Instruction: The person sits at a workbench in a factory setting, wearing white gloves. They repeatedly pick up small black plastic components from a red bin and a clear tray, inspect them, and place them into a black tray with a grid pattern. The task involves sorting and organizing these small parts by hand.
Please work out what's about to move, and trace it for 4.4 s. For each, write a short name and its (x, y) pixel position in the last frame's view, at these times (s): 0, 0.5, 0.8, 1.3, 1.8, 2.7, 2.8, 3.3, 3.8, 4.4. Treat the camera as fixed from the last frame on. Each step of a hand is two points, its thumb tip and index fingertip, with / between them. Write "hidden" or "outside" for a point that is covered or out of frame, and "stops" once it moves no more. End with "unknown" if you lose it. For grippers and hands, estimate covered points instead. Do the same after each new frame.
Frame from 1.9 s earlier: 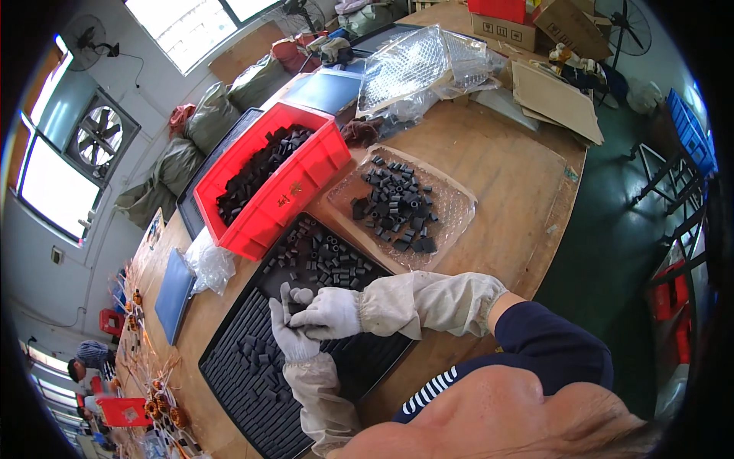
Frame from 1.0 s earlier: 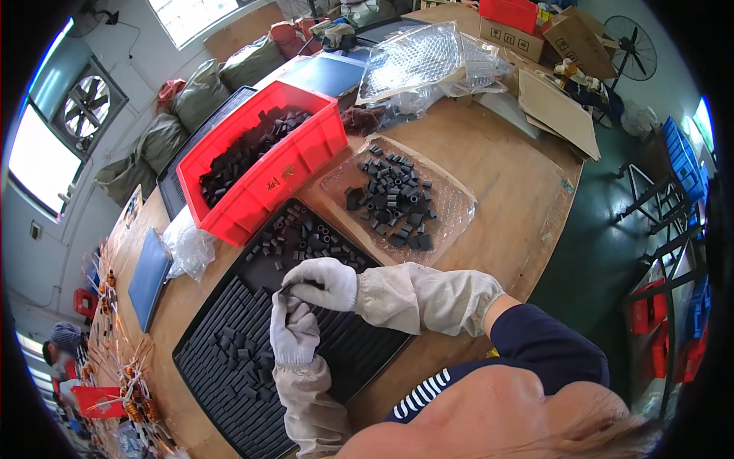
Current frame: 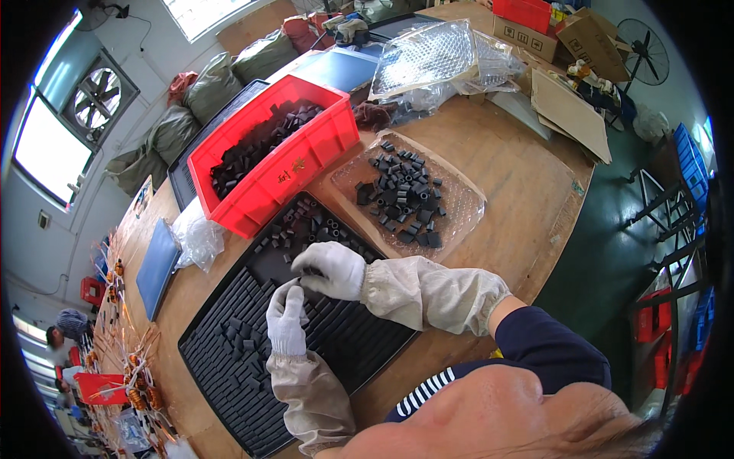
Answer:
small black plastic part: (298, 280) (302, 278) (304, 277) (268, 284) (269, 285) hidden hidden hidden hidden hidden
small black plastic part: hidden hidden hidden hidden hidden (298, 253) (297, 263) (317, 271) (313, 274) (308, 278)
left hand: (295, 288)/(297, 283) (297, 286)/(300, 280) (305, 286)/(305, 280) (263, 290)/(256, 284) (300, 297)/(292, 287) (286, 271)/(292, 256) (291, 274)/(296, 261) (322, 275)/(308, 260) (303, 284)/(308, 269) (298, 287)/(304, 271)
right hand: (305, 283)/(298, 268) (306, 277)/(302, 265) (307, 274)/(304, 268) (314, 252)/(309, 243) (317, 255)/(308, 249) (309, 245)/(304, 242) (306, 256)/(298, 253) (334, 270)/(315, 272) (320, 287)/(312, 281) (317, 284)/(311, 275)

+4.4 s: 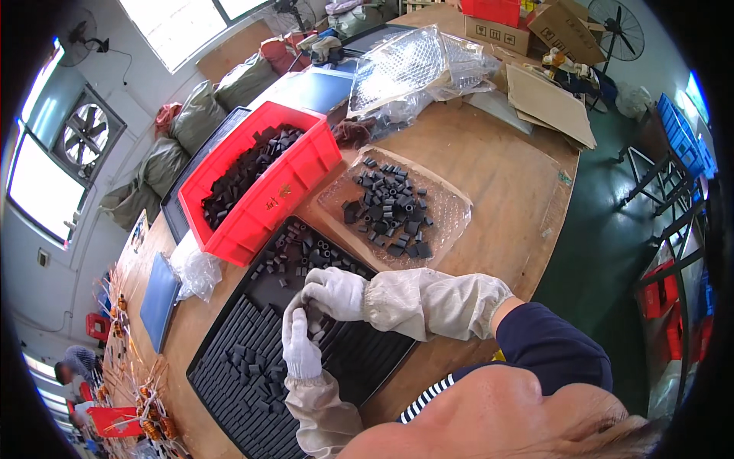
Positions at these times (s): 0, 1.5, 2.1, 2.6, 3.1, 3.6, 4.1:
small black plastic part: (305, 301) (308, 307) (308, 307) (256, 304) hidden hidden hidden
left hand: (296, 310)/(300, 294) (306, 311)/(309, 306) (305, 311)/(307, 304) (256, 310)/(249, 302) (268, 295)/(257, 285) (272, 308)/(267, 289) (268, 298)/(284, 279)
right hand: (315, 305)/(308, 297) (318, 310)/(311, 301) (319, 308)/(313, 299) (314, 294)/(311, 286) (319, 267)/(316, 259) (292, 274)/(280, 274) (283, 264)/(275, 261)

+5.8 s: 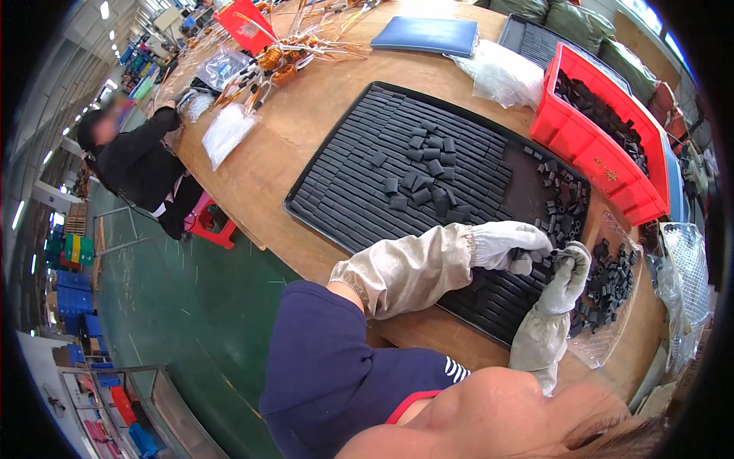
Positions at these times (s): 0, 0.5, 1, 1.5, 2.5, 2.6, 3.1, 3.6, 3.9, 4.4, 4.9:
small black plastic part: (555, 254) (542, 252) (525, 237) (521, 230) (519, 235) (520, 233) (511, 172) (509, 168) hidden hidden hidden
left hand: (544, 237)/(546, 250) (539, 244)/(536, 253) (526, 241)/(524, 238) (515, 236)/(519, 228) (518, 235)/(520, 235) (517, 232)/(520, 231) (506, 174)/(512, 163) (514, 204)/(521, 190) (528, 202)/(538, 209) (530, 205)/(534, 213) (520, 190)/(523, 197)
right hand: (568, 258)/(565, 250) (550, 255)/(552, 247) (533, 245)/(538, 241) (533, 240)/(538, 233) (520, 245)/(532, 241) (522, 244)/(534, 242) (556, 241)/(564, 238) (569, 246)/(577, 239) (566, 227)/(568, 213) (544, 222)/(546, 208) (523, 221)/(531, 211)

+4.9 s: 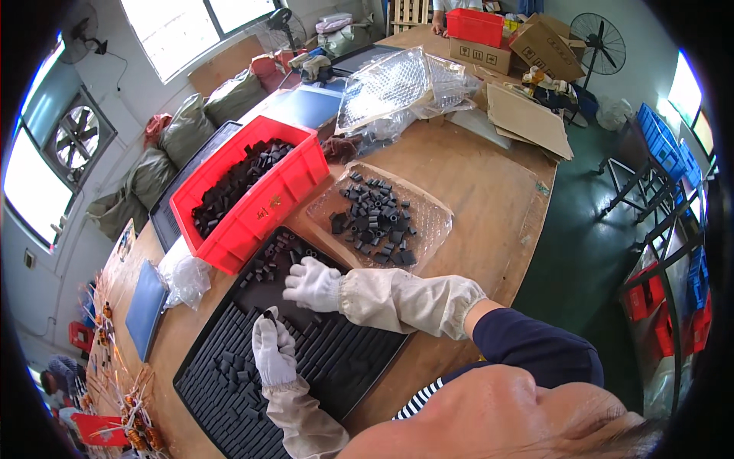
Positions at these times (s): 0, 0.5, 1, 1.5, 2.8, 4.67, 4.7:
small black plastic part: (268, 313) (281, 308) (295, 309) (295, 313) hidden hidden hidden
left hand: (263, 319)/(273, 312) (280, 316)/(281, 309) (296, 317)/(294, 310) (294, 319)/(296, 313) (242, 318)/(245, 303) (293, 311)/(297, 307) (293, 311)/(296, 307)
right hand: (302, 305)/(293, 296) (298, 301)/(292, 289) (302, 309)/(300, 300) (307, 316)/(299, 307) (303, 292)/(303, 283) (305, 307)/(297, 299) (304, 307)/(296, 299)

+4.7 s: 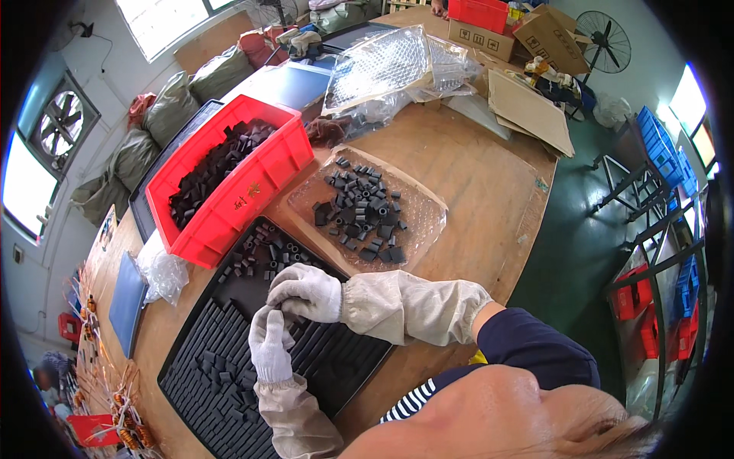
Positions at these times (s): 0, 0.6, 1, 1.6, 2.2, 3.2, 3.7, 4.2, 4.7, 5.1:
small black plastic part: (275, 306) (275, 305) (270, 302) (267, 302) (269, 299) (264, 301) (224, 295) hidden hidden hidden
left hand: (274, 312)/(277, 307) (272, 311)/(273, 306) (270, 309)/(269, 303) (266, 312)/(261, 303) (270, 307)/(264, 297) (265, 310)/(258, 299) (224, 303)/(217, 295) (224, 303)/(226, 286) (269, 310)/(246, 282) (253, 301)/(253, 284)
right hand: (286, 308)/(276, 301) (287, 311)/(283, 300) (291, 259)/(285, 247) (285, 256)/(286, 255) (277, 289)/(266, 280) (293, 297)/(290, 289) (294, 285)/(291, 277) (296, 271)/(295, 263) (293, 283)/(283, 278) (292, 276)/(275, 273)

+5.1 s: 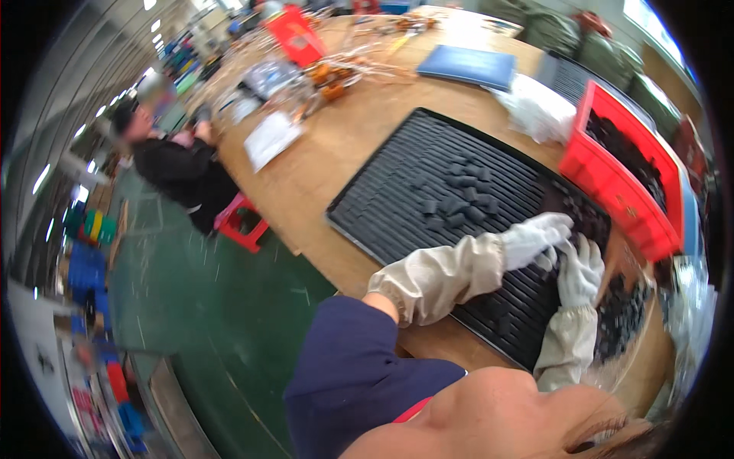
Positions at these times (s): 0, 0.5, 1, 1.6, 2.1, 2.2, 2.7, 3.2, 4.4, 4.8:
small black plastic part: hidden hidden hidden (560, 271) (558, 273) (559, 271) (563, 275) (575, 279) hidden hidden
left hand: (562, 230)/(566, 223) (572, 233)/(571, 227) (563, 275)/(572, 259) (555, 266)/(560, 264) (552, 270)/(558, 266) (551, 269)/(555, 264) (557, 277)/(561, 274) (567, 284)/(570, 274) (531, 260)/(544, 256) (531, 251)/(545, 258)
right hand: (570, 259)/(573, 243) (578, 263)/(585, 249) (557, 285)/(565, 278) (560, 278)/(568, 274) (566, 276)/(575, 271) (563, 279)/(572, 272) (564, 284)/(572, 281) (571, 289)/(578, 281) (565, 282)/(569, 274) (543, 282)/(548, 271)

